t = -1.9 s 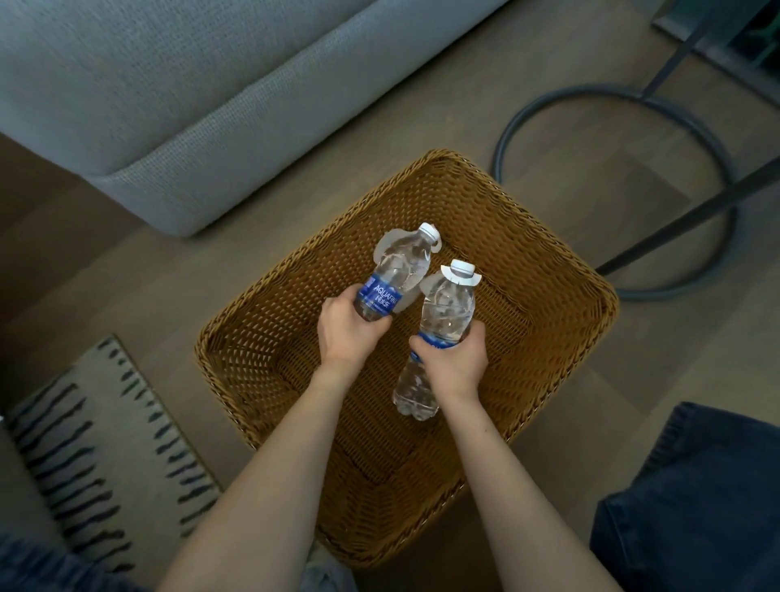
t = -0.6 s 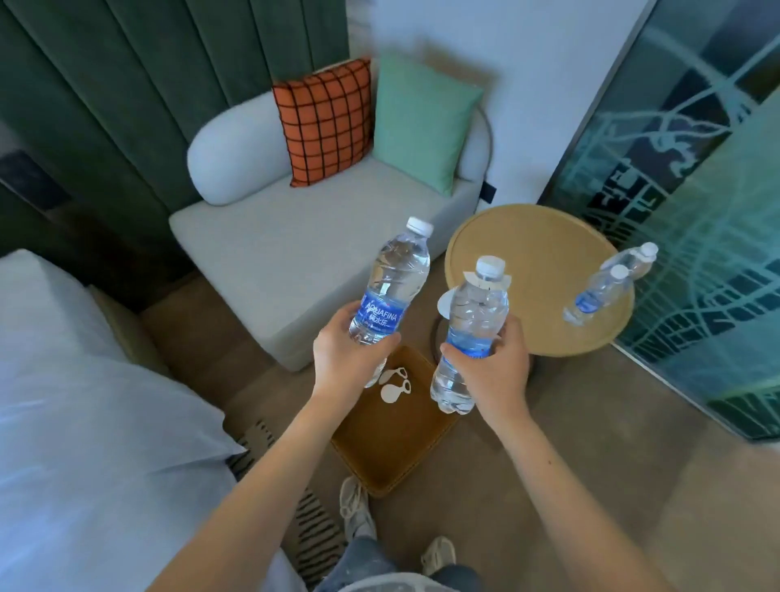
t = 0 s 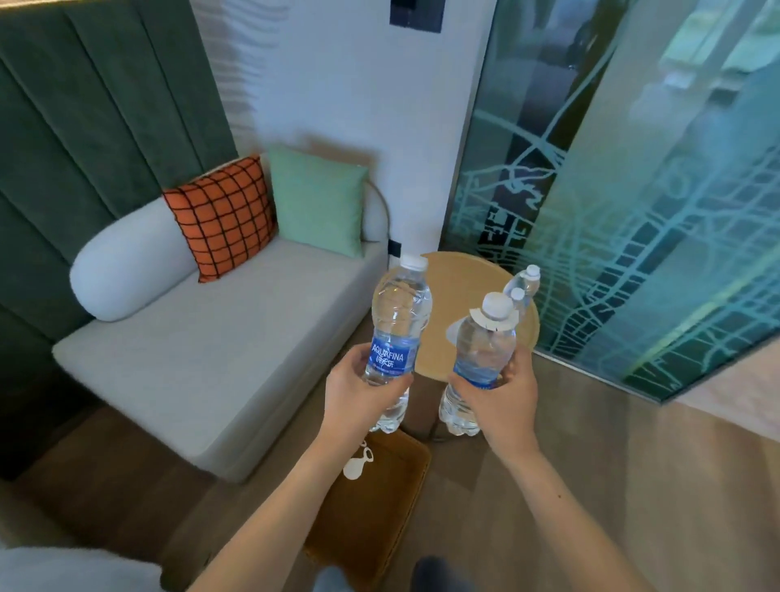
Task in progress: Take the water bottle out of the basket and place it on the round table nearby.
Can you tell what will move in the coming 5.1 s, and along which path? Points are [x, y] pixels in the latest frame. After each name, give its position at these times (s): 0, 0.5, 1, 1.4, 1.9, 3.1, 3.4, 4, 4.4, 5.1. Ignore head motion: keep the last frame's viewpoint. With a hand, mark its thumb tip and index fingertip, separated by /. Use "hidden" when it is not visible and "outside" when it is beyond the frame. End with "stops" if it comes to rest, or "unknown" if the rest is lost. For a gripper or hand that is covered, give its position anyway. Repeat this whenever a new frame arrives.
clear water bottle with white cap: [395, 342] [457, 315] [460, 298] [447, 314] [440, 319] stops
water bottle with white neck tag: [479, 364] [524, 335] [516, 317] [489, 320] [480, 326] [476, 324] stops
blue Aquafina bottle label: [392, 354] [451, 330] [457, 311] [444, 327] [437, 332] stops
left hand: [410, 377]/[385, 347] [466, 347]/[445, 319] [472, 323]/[451, 306] [455, 336]/[439, 316] stops
right hand: [448, 378]/[486, 342] [498, 350]/[534, 318] [500, 332]/[518, 305] [475, 333]/[492, 311] [466, 338]/[483, 316] [461, 337]/[472, 325] [466, 339]/[474, 324] [465, 338]/[482, 310] [462, 337]/[475, 312] [460, 339]/[462, 330]

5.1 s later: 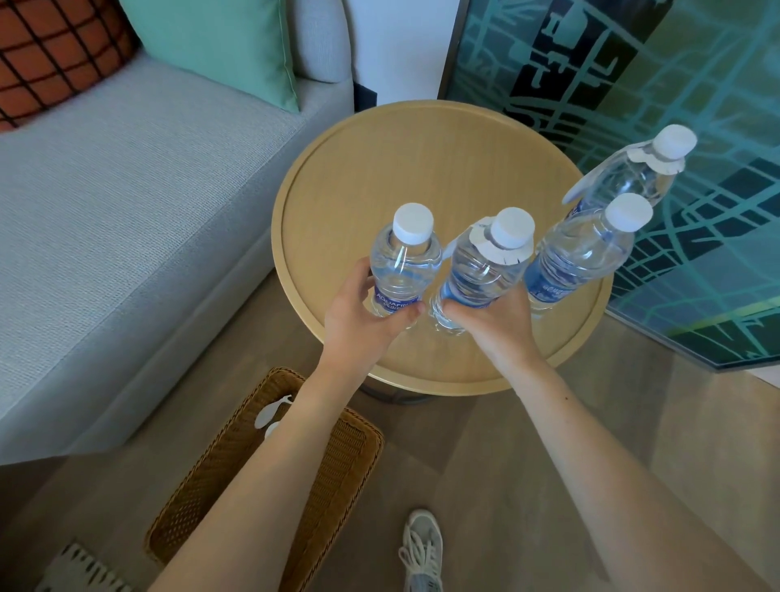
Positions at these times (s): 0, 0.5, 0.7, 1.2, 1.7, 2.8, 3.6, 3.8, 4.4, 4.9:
left hand: [425, 305]/[396, 257] [421, 307]/[394, 261] [420, 310]/[384, 261] [340, 410]/[335, 357] unknown
right hand: [444, 307]/[453, 287] [433, 315]/[460, 269] [438, 324]/[480, 264] [585, 461]/[589, 397] unknown

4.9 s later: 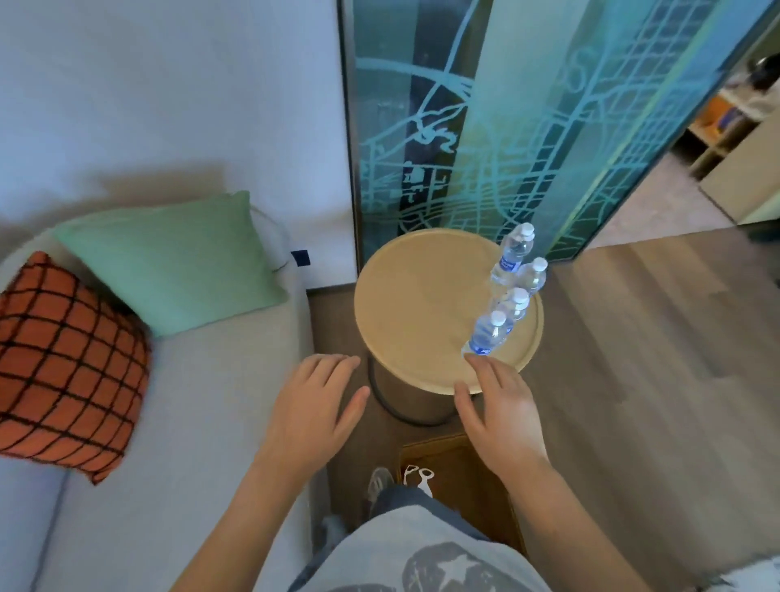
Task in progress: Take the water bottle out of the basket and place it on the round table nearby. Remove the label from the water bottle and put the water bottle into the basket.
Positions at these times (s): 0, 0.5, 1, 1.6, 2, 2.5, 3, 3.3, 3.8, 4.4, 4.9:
clear water bottle with white cap: [485, 334] [485, 334] [485, 334] [485, 334] [485, 336] [506, 323] [581, 203] [608, 148] [587, 145] [604, 130] [607, 127]
blue Aquafina bottle label: [480, 344] [480, 344] hidden hidden hidden [491, 331] [566, 223] [595, 170] [573, 168] [586, 154] [593, 149]
left hand: [363, 384]/[353, 367] [436, 274]/[432, 274] [460, 234]/[467, 235] [470, 265]/[475, 268] [472, 281]/[472, 285] [486, 263]/[487, 268] [550, 172]/[568, 183] [570, 136]/[601, 147] [553, 168]/[560, 179] [578, 158]/[580, 138] [577, 160]/[587, 132]
right hand: [462, 385]/[468, 364] [506, 311]/[517, 304] [499, 284]/[524, 290] [473, 312]/[520, 323] [470, 324]/[504, 327] [495, 307]/[527, 312] [598, 163]/[625, 162] [654, 84]/[663, 84] [624, 67]/[623, 86] [622, 72]/[628, 97] [635, 71]/[636, 81]

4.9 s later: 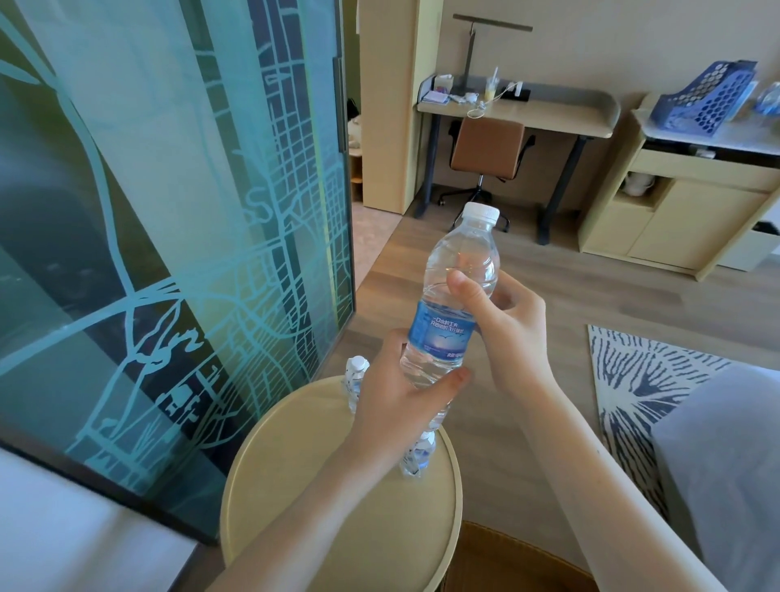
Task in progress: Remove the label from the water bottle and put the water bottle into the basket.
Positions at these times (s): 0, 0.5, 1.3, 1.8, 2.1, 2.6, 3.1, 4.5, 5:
clear water bottle with white cap: [448, 315] [445, 321] [425, 306] [422, 309] [421, 305] [420, 309] [415, 306] [421, 311] [409, 310]
blue Aquafina bottle label: [441, 330] [440, 335] [418, 322] [416, 327] [409, 317] [406, 319] [402, 318] [405, 325] [401, 328]
left hand: [465, 367]/[439, 331] [460, 389]/[450, 352] [424, 347]/[455, 344] [424, 376]/[411, 350] [406, 356]/[413, 347] [423, 374]/[411, 361] [424, 362]/[408, 352] [446, 369]/[419, 352] [437, 369]/[408, 357]
right hand: [452, 275]/[451, 277] [454, 274]/[444, 280] [385, 329]/[436, 324] [399, 327]/[434, 330] [402, 322]/[418, 345] [406, 332]/[407, 345] [404, 327]/[416, 334] [417, 339]/[413, 339] [415, 337]/[421, 340]

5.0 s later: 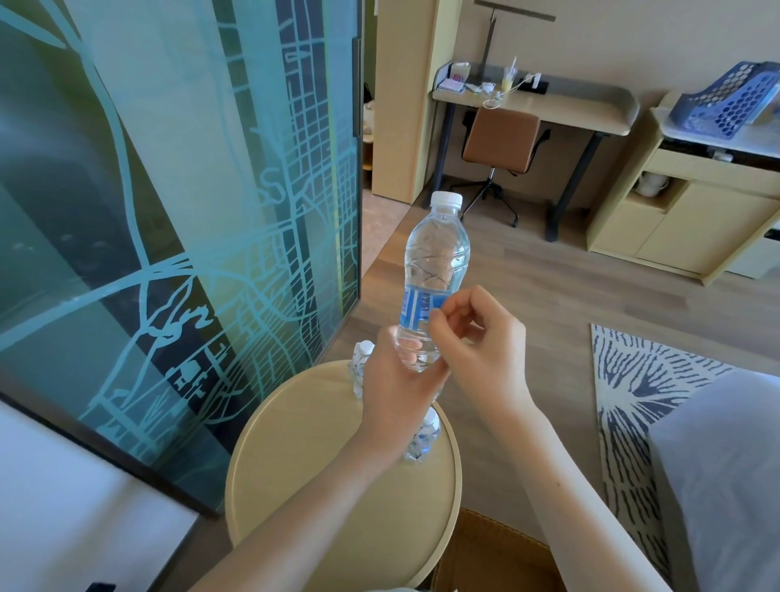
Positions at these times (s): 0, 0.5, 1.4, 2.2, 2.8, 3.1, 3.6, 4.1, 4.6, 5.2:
clear water bottle with white cap: [429, 293] [425, 295] [401, 299] [439, 310] [446, 318] [444, 336] [449, 350] [463, 359] [479, 363] [532, 414]
blue Aquafina bottle label: [422, 310] [417, 313] [443, 305] [460, 324] [466, 325] [448, 345] [415, 323] [396, 334] [356, 353] [436, 397]
left hand: [455, 353]/[425, 340] [452, 351]/[421, 340] [423, 352]/[413, 338] [455, 373]/[441, 356] [411, 307]/[446, 328] [426, 306]/[459, 325] [430, 334]/[407, 318] [371, 323]/[346, 310] [347, 351]/[331, 337] [427, 389]/[433, 386]
right hand: [436, 320]/[442, 322] [443, 320]/[425, 312] [492, 311]/[491, 293] [430, 261]/[437, 253] [455, 263]/[455, 252] [457, 283]/[452, 275] [466, 290]/[457, 280] [477, 309]/[480, 296] [487, 324]/[500, 310] [541, 382]/[559, 365]

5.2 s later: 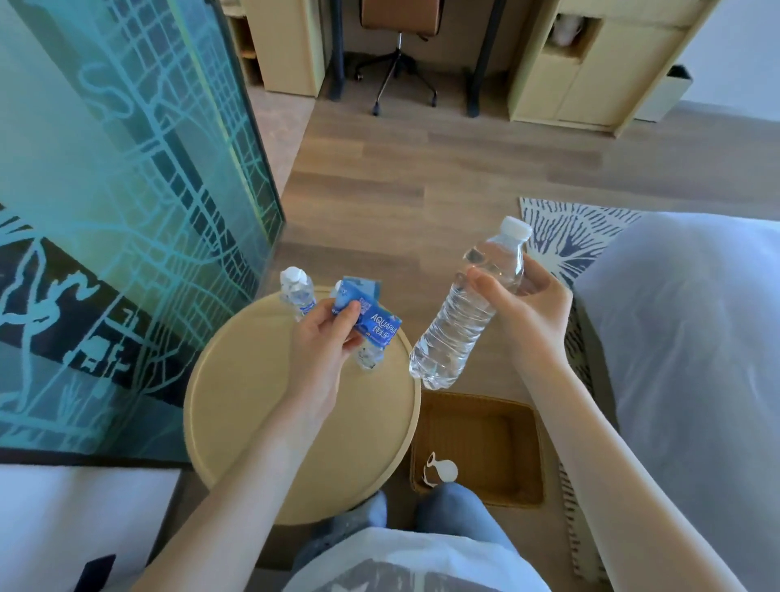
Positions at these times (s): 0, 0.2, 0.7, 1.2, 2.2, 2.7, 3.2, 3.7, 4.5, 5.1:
clear water bottle with white cap: [467, 308] [539, 318] [654, 341] [536, 387] [499, 407] [612, 375] [522, 407] [249, 323] [228, 316] [223, 318]
blue Aquafina bottle label: [368, 314] [427, 321] [534, 367] [472, 412] [457, 446] [457, 446] [457, 446] [457, 446] hidden hidden
left hand: [357, 308]/[362, 304] [418, 318]/[424, 319] [529, 372]/[530, 369] [471, 415]/[468, 413] [475, 414]/[470, 410] [604, 379]/[583, 364] [512, 407]/[480, 384] [262, 340]/[254, 322] [243, 329]/[232, 317] [231, 338]/[219, 333]
right hand: [472, 273]/[488, 250] [539, 284]/[556, 258] [636, 319]/[645, 298] [535, 376]/[538, 366] [497, 396]/[500, 388] [600, 352]/[597, 330] [503, 384]/[495, 351] [237, 329]/[243, 302] [229, 330]/[222, 298] [237, 327]/[241, 288]

